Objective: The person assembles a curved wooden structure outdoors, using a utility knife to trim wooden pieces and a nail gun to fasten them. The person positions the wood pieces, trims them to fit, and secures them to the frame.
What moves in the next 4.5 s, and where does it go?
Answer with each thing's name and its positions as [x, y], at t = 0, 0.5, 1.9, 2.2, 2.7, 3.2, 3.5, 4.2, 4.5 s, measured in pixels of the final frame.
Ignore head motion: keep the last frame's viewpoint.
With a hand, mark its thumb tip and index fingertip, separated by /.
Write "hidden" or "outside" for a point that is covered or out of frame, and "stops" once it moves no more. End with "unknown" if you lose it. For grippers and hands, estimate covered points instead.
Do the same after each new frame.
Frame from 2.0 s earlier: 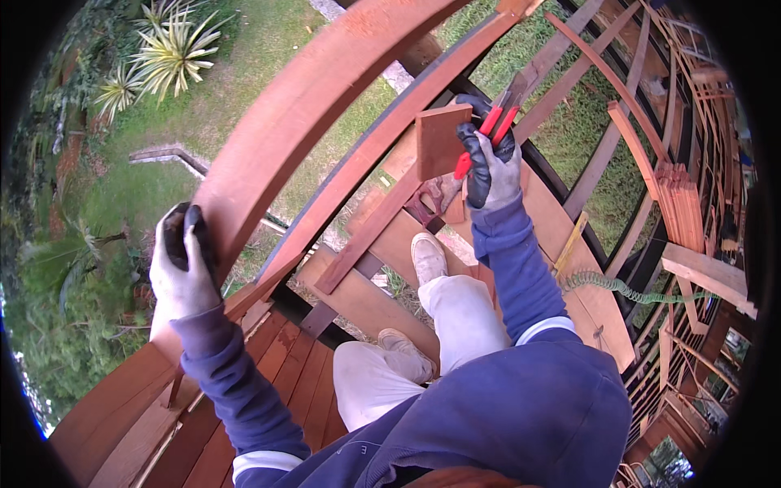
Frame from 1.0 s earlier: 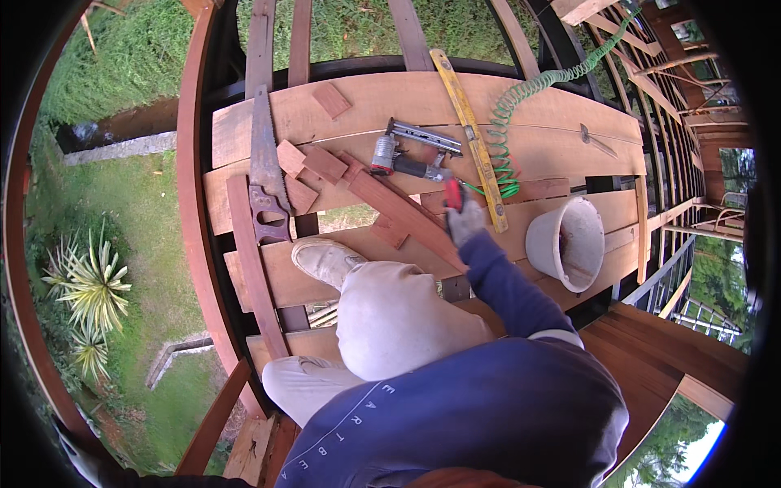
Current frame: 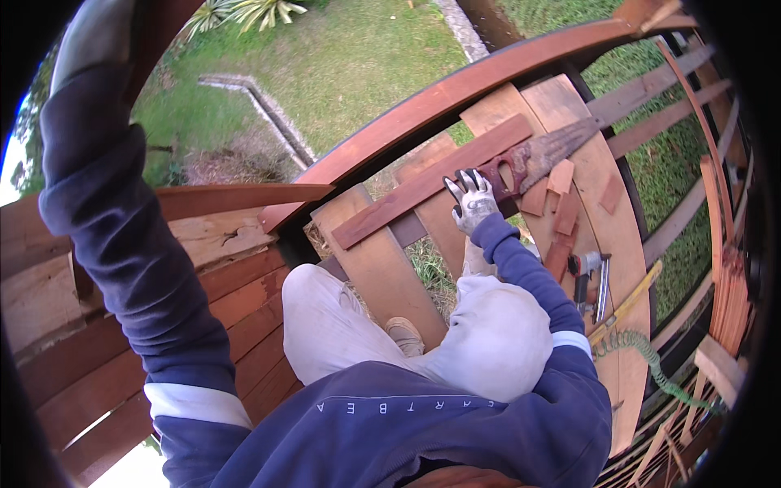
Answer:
reddish wooden plank: [436, 179] [414, 185] [173, 305] [236, 107] [205, 160] [201, 173] [203, 171] [200, 177] [198, 177]
left hand: outside outside [39, 326]/[46, 303] unknown
right hand: [458, 209]/[449, 178] [436, 189]/[413, 160] [273, 281]/[229, 214] [267, 148]/[255, 116] [278, 127]/[273, 104] [269, 132]/[260, 112] [263, 137]/[257, 110] [264, 140]/[258, 116] [264, 144]/[256, 117]

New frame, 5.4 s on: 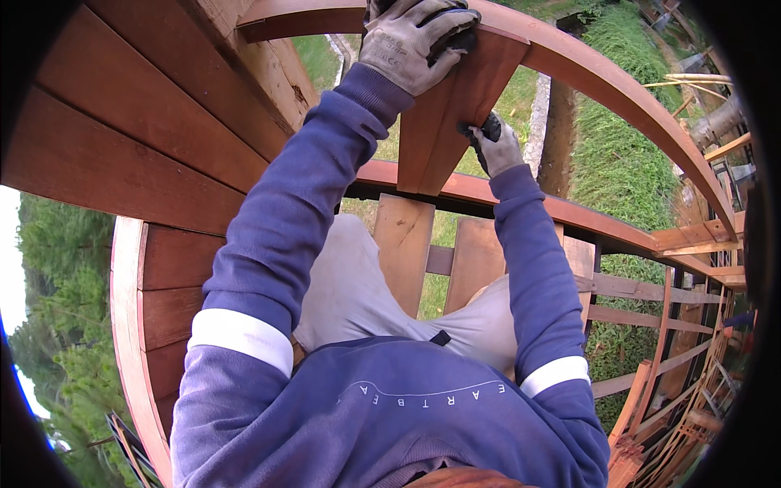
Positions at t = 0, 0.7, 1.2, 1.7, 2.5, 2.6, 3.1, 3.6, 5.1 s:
left hand: [458, 49]/[476, 10] [456, 52]/[480, 13] [457, 51]/[480, 12] [455, 50]/[480, 13] [455, 52]/[479, 15] [459, 46]/[481, 13] outside outside outside
right hand: [470, 130]/[476, 114] [471, 130]/[476, 114] [471, 130]/[475, 114] [472, 130]/[476, 114] [471, 131]/[476, 113] [472, 129]/[477, 112] [476, 130]/[479, 113] [481, 123]/[482, 112] [489, 119]/[492, 106]

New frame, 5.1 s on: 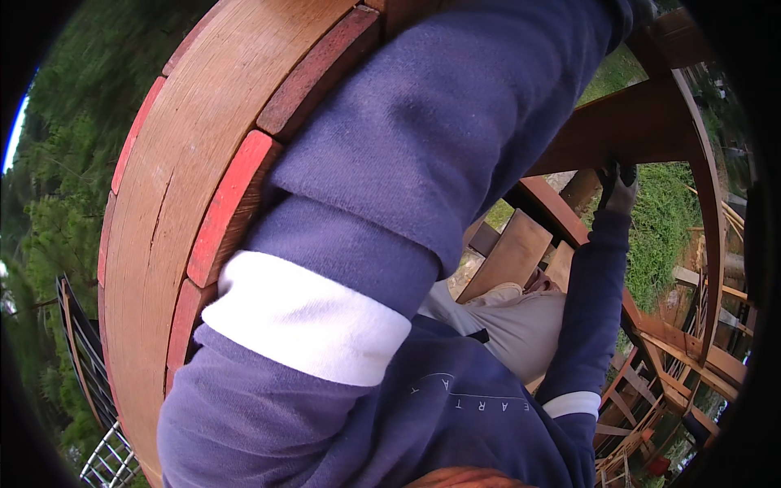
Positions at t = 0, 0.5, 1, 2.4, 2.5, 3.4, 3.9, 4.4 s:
reddish wooden plank: [610, 144] [602, 150] [665, 148] [468, 360] [468, 360] [446, 370] stops
left hand: [644, 23]/[642, 4] outside outside unknown
right hand: [615, 158]/[619, 149] [599, 160]/[604, 151] [646, 175]/[650, 169] [463, 371]/[472, 376] [462, 371]/[471, 376] [466, 375]/[475, 379] [464, 375]/[474, 380] [446, 366]/[463, 371]

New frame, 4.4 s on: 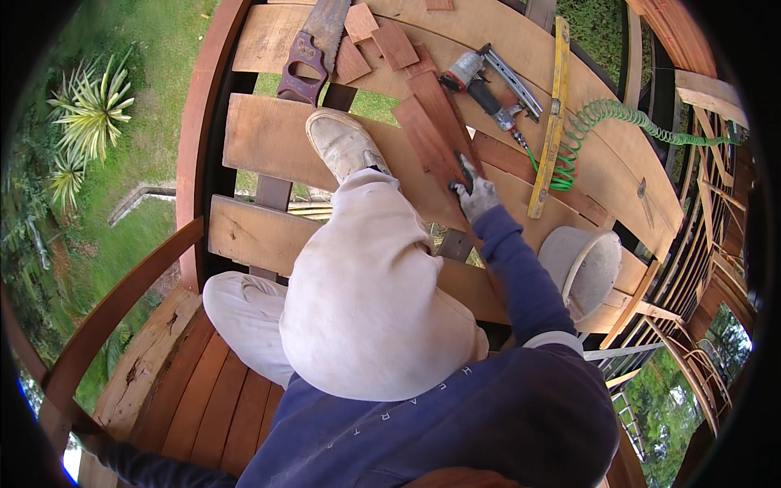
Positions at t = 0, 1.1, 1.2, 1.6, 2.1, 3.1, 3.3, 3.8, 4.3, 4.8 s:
reddish wooden plank: [458, 185] [643, 103] [647, 14] hidden [98, 208] [79, 284] [76, 293] [74, 293] [74, 293] [76, 285]
left hand: [71, 416]/[69, 406] [69, 402]/[69, 391] [67, 391]/[63, 382] [58, 403]/[64, 396] unknown
right hand: [456, 186]/[464, 155] [679, 106]/[683, 82] unknown

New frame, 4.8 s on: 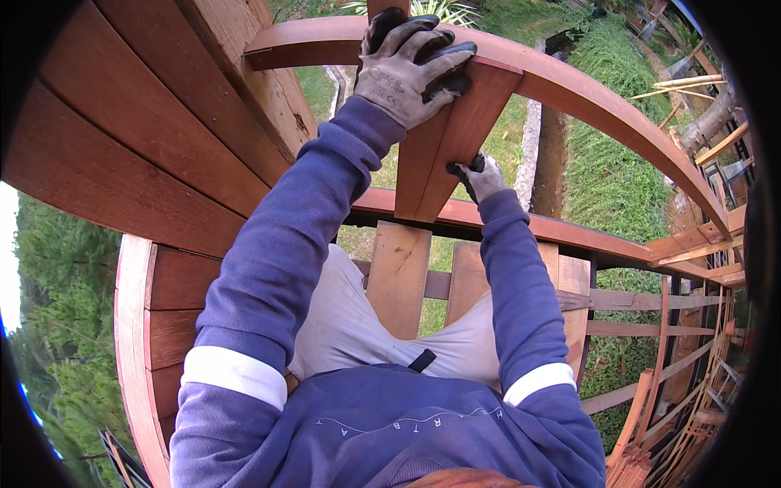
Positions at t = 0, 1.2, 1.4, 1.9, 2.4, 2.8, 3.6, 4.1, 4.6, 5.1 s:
reddish wooden plank: [461, 137] [461, 137] [463, 137] [463, 137] [465, 137] [467, 132] [392, 137] [394, 147] [413, 135] [430, 130]
pneumatic nail gun with green coiled hose: [559, 411] [559, 411] [559, 411] [559, 411] [559, 411] [559, 411] [559, 411] [559, 411] [551, 400] [582, 413]
left hand: [455, 91]/[471, 55] [452, 91]/[474, 55] [452, 91]/[474, 55] [452, 91]/[470, 55] [422, 136]/[387, 101] [442, 160]/[408, 129] [420, 146]/[393, 130] [417, 143]/[393, 123] [405, 156]/[383, 131] [425, 153]/[395, 131]
right hand: [458, 163]/[457, 153] [457, 166]/[458, 153] [457, 166]/[458, 152] [458, 166]/[460, 152] [459, 165]/[466, 151] [457, 168]/[465, 152] [575, 316]/[593, 303] [466, 411]/[482, 415] [511, 408]/[520, 412] [543, 419]/[552, 424]

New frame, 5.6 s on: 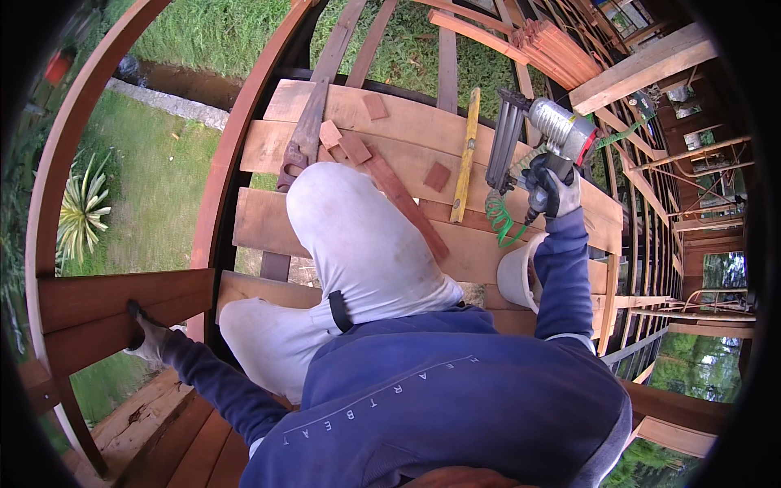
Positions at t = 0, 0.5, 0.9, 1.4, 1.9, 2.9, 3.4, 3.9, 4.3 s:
reddish wooden plank: [128, 290] [119, 270] [118, 275] [112, 276] [82, 251] [82, 252] [82, 250] [115, 271] [117, 270]
pneumatic nail gun with green coiled hose: [545, 140] [584, 108] [137, 223] [108, 316] [118, 351] [123, 357] [121, 344] [113, 321] [103, 261]
right hand: [538, 169]/[538, 160] [557, 128]/[548, 110] [198, 236]/[143, 171] [154, 302]/[99, 287] [157, 313]/[101, 314] [164, 315]/[107, 314] [156, 309]/[111, 302] [153, 309]/[99, 287] [151, 270]/[111, 242]

